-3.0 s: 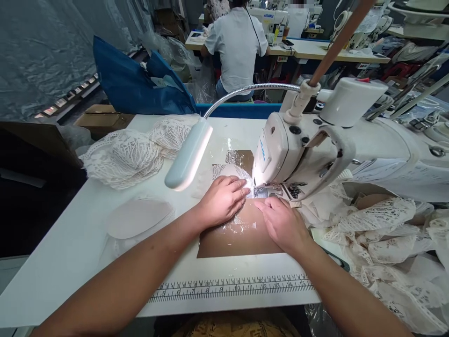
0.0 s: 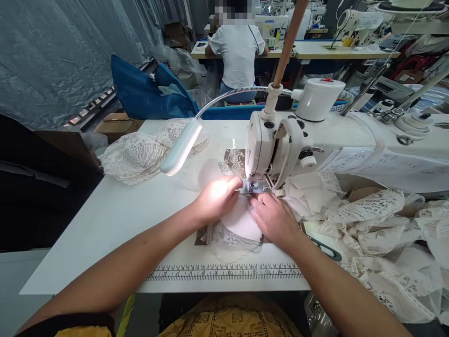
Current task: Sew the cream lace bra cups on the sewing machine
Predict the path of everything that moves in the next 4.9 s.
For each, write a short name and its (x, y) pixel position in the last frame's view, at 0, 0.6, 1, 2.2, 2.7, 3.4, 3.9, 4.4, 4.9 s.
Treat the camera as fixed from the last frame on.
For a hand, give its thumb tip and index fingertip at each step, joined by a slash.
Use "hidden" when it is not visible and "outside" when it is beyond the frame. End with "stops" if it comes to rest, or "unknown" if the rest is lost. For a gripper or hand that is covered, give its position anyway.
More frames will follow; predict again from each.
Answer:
cream lace bra cup with oval pad: (237, 225) (235, 222) (230, 214) (232, 209) (233, 208) (232, 199) (229, 192) (229, 185) (231, 182)
left hand: (237, 193)/(240, 196) (245, 207)/(250, 192) (240, 200)/(249, 192) (245, 206)/(249, 196) (242, 205)/(252, 198) (240, 200)/(251, 194) (241, 195)/(247, 188) (239, 205)/(248, 198) (243, 205)/(250, 197)
right hand: (255, 209)/(251, 204) (256, 205)/(252, 198) (257, 202)/(253, 192) (262, 204)/(251, 194) (262, 205)/(251, 196) (263, 207)/(251, 198) (262, 204)/(249, 194) (262, 208)/(248, 202) (264, 206)/(251, 197)

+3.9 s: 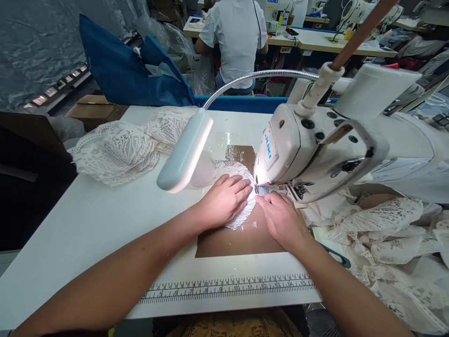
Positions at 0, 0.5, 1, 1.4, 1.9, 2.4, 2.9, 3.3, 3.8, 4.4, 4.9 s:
cream lace bra cup with oval pad: (235, 197) (235, 189) (236, 185) (234, 184) (232, 183) (232, 181) (231, 178) (227, 175) (232, 190) (240, 203) (237, 198)
left hand: (248, 200)/(254, 191) (246, 211)/(255, 202) (250, 211)/(256, 201) (250, 213)/(255, 196) (252, 213)/(256, 195) (250, 212)/(257, 202) (250, 205)/(258, 199) (250, 200)/(256, 193) (249, 214)/(247, 195) (253, 220)/(255, 215) (251, 216)/(256, 208)
right hand: (270, 209)/(255, 197) (270, 214)/(254, 206) (272, 211)/(256, 200) (274, 214)/(258, 204) (274, 218)/(257, 213) (273, 219)/(258, 214) (272, 214)/(257, 202) (273, 210)/(257, 198) (274, 211)/(260, 200) (274, 230)/(264, 229) (272, 227)/(266, 229)

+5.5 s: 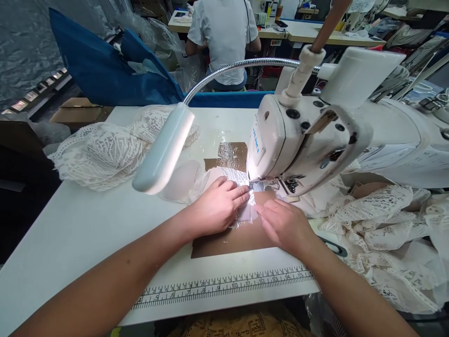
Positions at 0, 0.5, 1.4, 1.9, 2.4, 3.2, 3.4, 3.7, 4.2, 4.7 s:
cream lace bra cup with oval pad: (226, 190) (219, 178) (232, 219) (230, 240) (229, 244) (235, 245) (235, 245) (239, 244) (237, 250) (237, 250)
dark thread snips: (333, 247) (333, 247) (309, 242) (318, 244) (286, 241) (272, 238) (273, 236) (280, 221) (261, 225) (262, 225)
left hand: (238, 207)/(250, 196) (232, 193)/(243, 184) (235, 232)/(242, 233) (229, 220)/(233, 188) (234, 220)/(237, 211) (230, 221)/(231, 227) (234, 223)/(236, 225) (244, 219)/(244, 223) (245, 217)/(251, 217) (247, 218)/(256, 215)
right hand: (267, 215)/(255, 209) (262, 207)/(250, 195) (321, 249)/(304, 234) (320, 249)/(308, 238) (282, 236)/(269, 228) (272, 232)/(266, 234) (270, 230)/(266, 232) (271, 216)/(270, 212) (260, 226)/(255, 207) (261, 223)/(256, 206)

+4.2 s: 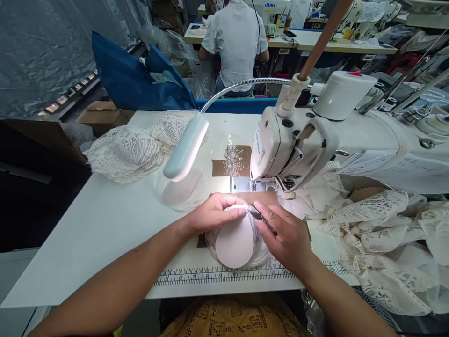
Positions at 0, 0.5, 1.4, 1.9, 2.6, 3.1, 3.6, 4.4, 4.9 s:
dark thread snips: (260, 217) (261, 217) (268, 220) (272, 219) (264, 217) (266, 216) (261, 212) (264, 217) (267, 218)
left hand: (246, 211)/(253, 212) (248, 212)/(256, 211) (246, 215)/(250, 218) (255, 224)/(256, 212) (250, 210)/(255, 211) (250, 210)/(255, 209) (253, 215)/(260, 213) (249, 211)/(256, 207) (252, 215)/(258, 216)

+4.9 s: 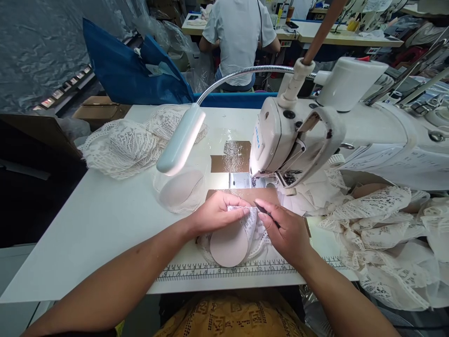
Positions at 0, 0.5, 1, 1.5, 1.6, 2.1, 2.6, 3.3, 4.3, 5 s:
cream lace bra cup with oval pad: (234, 240) (232, 244) (227, 243) (223, 239) (223, 241) (223, 239) (226, 234) (243, 217) (234, 196) (233, 195)
dark thread snips: (267, 214) (268, 216) (247, 241) (267, 218) (267, 218) (251, 210) (268, 198) hidden (304, 219) hidden
left hand: (251, 212)/(257, 212) (253, 216)/(253, 221) (245, 215)/(241, 221) (241, 200)/(238, 210) (241, 201)/(239, 210) (239, 197)/(242, 198) (226, 207)/(222, 201) (246, 210)/(251, 204) (247, 202)/(255, 197) (242, 204)/(256, 198)
right hand: (263, 214)/(255, 202) (267, 215)/(263, 215) (251, 238)/(248, 242) (260, 224)/(253, 210) (259, 222)/(252, 209) (253, 218)/(245, 208) (265, 202)/(261, 193) (265, 205)/(255, 202) (268, 214)/(256, 215) (267, 204)/(254, 198)

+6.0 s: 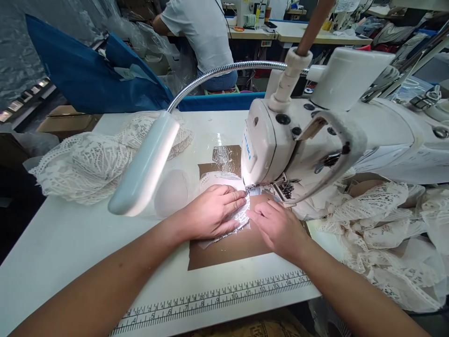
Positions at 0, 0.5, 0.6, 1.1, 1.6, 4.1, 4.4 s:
cream lace bra cup with oval pad: (226, 204) (223, 195) (222, 194) (222, 188) (220, 185) hidden (227, 264)
left hand: (241, 223)/(250, 202) (240, 213)/(244, 192) (239, 213)/(243, 192) (239, 219)/(248, 204) (239, 215)/(246, 200) unknown
right hand: (264, 220)/(250, 218) (264, 211)/(248, 201) (265, 211)/(249, 199) (261, 216)/(248, 212) (262, 214)/(249, 208) (264, 225)/(255, 217) (263, 227)/(257, 226)

